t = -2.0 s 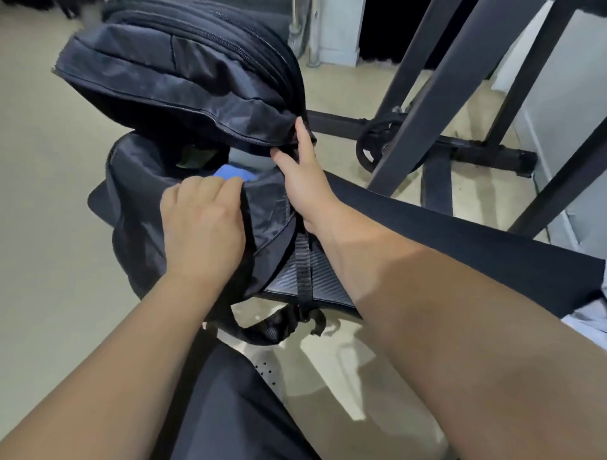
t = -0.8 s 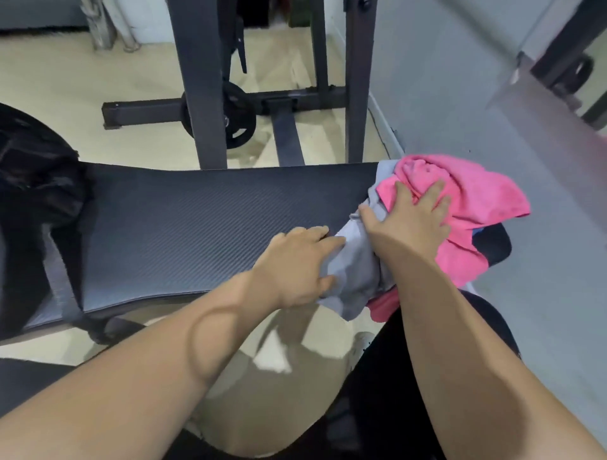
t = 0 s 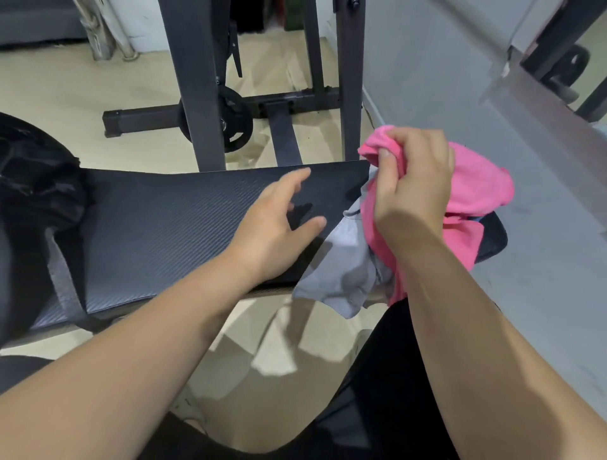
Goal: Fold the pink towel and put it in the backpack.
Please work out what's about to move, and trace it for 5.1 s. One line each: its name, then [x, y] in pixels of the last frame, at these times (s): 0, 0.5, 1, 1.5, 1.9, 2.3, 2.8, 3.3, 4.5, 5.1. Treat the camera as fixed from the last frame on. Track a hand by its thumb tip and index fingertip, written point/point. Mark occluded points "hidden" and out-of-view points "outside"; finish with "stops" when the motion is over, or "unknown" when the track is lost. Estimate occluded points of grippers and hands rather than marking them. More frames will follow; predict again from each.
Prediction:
pink towel: [394, 194] [291, 210] [205, 246] [228, 296] [229, 269] [241, 253] [242, 244] [246, 230] [234, 224] [255, 220]
left hand: [320, 219]/[307, 169] [223, 150]/[238, 163] [168, 229]/[170, 241] [145, 220]/[133, 245] [137, 222]/[117, 249] [161, 183]/[146, 202] [172, 184]/[155, 175] [247, 226]/[225, 194] [124, 241]/[103, 245] [164, 230]/[155, 221]
right hand: [389, 152]/[377, 143] [309, 197]/[291, 171] [287, 204]/[281, 208] [265, 244]/[296, 251] [299, 231]/[323, 231] [303, 177]/[320, 179] [282, 162]/[297, 152] [271, 217]/[293, 180] [193, 259]/[204, 220] [202, 235]/[201, 210]

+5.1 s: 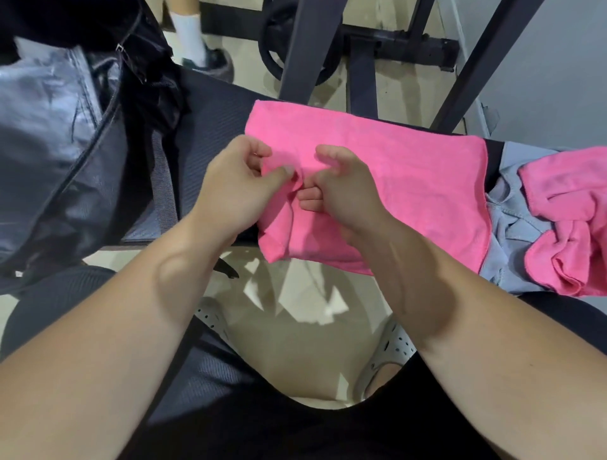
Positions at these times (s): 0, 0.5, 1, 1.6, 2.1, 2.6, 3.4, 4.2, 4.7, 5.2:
pink towel: [389, 185] [399, 182] [352, 206] [350, 198] [356, 194] [394, 196] [319, 183] [320, 204] [331, 205] [323, 182]
left hand: [291, 169]/[274, 155] [292, 204]/[273, 183] [298, 185]/[292, 169] [267, 134]/[252, 134] [324, 202]/[325, 200] [396, 193]/[386, 202] [301, 207]/[276, 155] [316, 159]/[298, 125] [342, 167]/[320, 130] [368, 250]/[346, 253]
right hand: [316, 184]/[317, 154] [328, 148]/[327, 165] [334, 116]/[328, 128] [364, 88]/[343, 113] [359, 72]/[344, 85] [406, 150]/[421, 130] [316, 190]/[338, 151] [340, 132]/[345, 132] [370, 135]/[379, 125] [371, 156]/[365, 141]

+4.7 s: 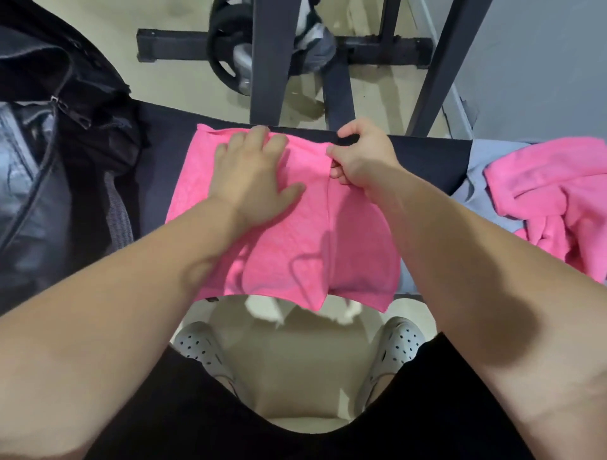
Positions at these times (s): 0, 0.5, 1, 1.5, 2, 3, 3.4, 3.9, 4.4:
pink towel: [299, 223] [284, 203] [283, 193] [298, 216] [324, 223] [301, 220] [302, 224] [308, 172] [297, 202]
left hand: [302, 186]/[278, 150] [334, 268]/[313, 273] [319, 247]/[297, 256] [382, 279]/[369, 288] [320, 214]/[296, 188] [255, 152]/[246, 129] [234, 153]/[242, 148] [224, 85]/[234, 74] [205, 211]/[218, 198]
right hand: [330, 149]/[337, 139] [332, 170]/[326, 155] [330, 146]/[324, 155] [378, 183]/[378, 179] [358, 183]/[379, 157] [366, 152]/[357, 134] [380, 166]/[367, 160] [410, 98]/[397, 89] [378, 225]/[371, 217]

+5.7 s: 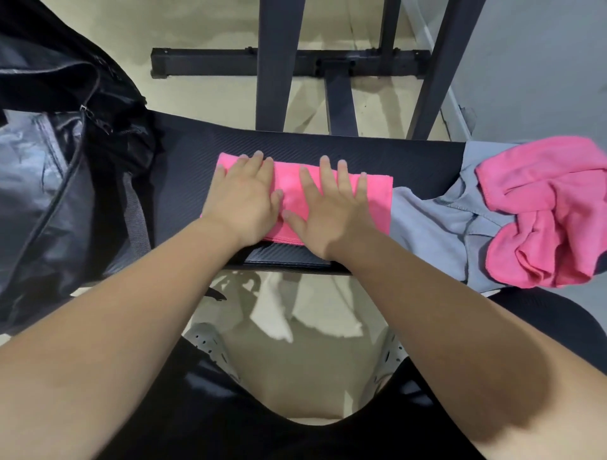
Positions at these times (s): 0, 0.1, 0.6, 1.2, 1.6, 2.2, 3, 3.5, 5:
pink towel: [292, 197] [296, 198] [302, 213] [286, 218] [286, 217] [355, 214] [354, 207] [328, 211] [277, 222]
left hand: [278, 192]/[264, 166] [282, 192]/[265, 159] [283, 212]/[249, 174] [244, 211]/[216, 219] [238, 214]/[234, 201] [355, 171]/[358, 169] [364, 232]/[334, 188] [322, 230]/[298, 172] [265, 239]/[256, 167]
right hand: [287, 208]/[306, 165] [290, 210]/[314, 169] [321, 229]/[343, 168] [274, 231]/[299, 182] [273, 231]/[299, 181] [392, 192]/[378, 186] [372, 199]/[374, 164] [338, 217]/[355, 194] [288, 229]/[281, 151]

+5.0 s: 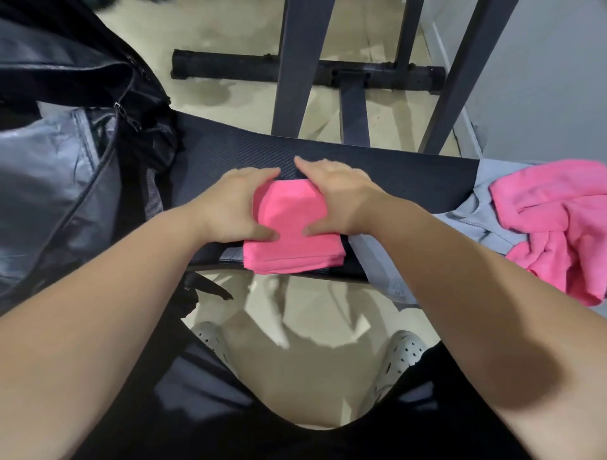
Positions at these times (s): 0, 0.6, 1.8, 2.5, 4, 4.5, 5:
pink towel: [292, 226] [305, 220] [310, 216] [303, 215] [170, 88] [324, 74] [332, 96]
black backpack: [71, 152] [71, 152] [71, 152] [71, 152] outside [187, 108] [193, 119]
left hand: [280, 242]/[274, 171] [286, 210]/[284, 179] [304, 205]/[295, 175] [298, 212]/[294, 172] [231, 226]/[196, 183] [330, 263]/[306, 195] [318, 277]/[290, 210]
right hand: [302, 233]/[300, 157] [325, 225]/[335, 187] [314, 222]/[325, 183] [304, 220]/[318, 186] [192, 87]/[185, 79] [353, 54]/[351, 57] [357, 71]/[354, 73]

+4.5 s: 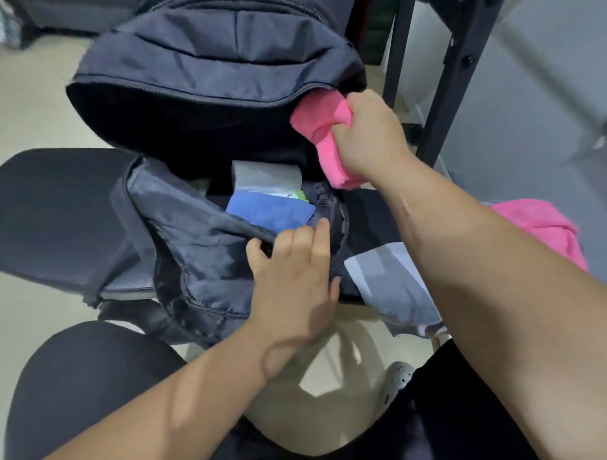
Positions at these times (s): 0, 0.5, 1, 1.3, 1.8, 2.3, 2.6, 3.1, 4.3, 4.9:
pink towel: [324, 133] [332, 151] [277, 152] [271, 113] [270, 151] [242, 200] [237, 189] [254, 186] [242, 186] [242, 186]
black backpack: [223, 156] [229, 166] [216, 176] [220, 166] [224, 177] [221, 164] [216, 163] [214, 166] [221, 173] [194, 167]
left hand: [331, 280]/[311, 223] [322, 289]/[299, 234] [263, 270]/[265, 240] [270, 289]/[279, 255] [278, 291]/[273, 263] [275, 291]/[267, 262] [263, 278]/[267, 259] [261, 273]/[268, 255] [277, 273]/[285, 242] [262, 276]/[263, 228]
right hand: [346, 120]/[344, 122] [349, 131]/[347, 132] [309, 159]/[295, 129] [292, 118]/[289, 49] [292, 156]/[279, 95] [253, 178]/[250, 167] [258, 222]/[251, 213] [257, 236]/[270, 197] [282, 195]/[284, 188] [279, 180]/[294, 152]

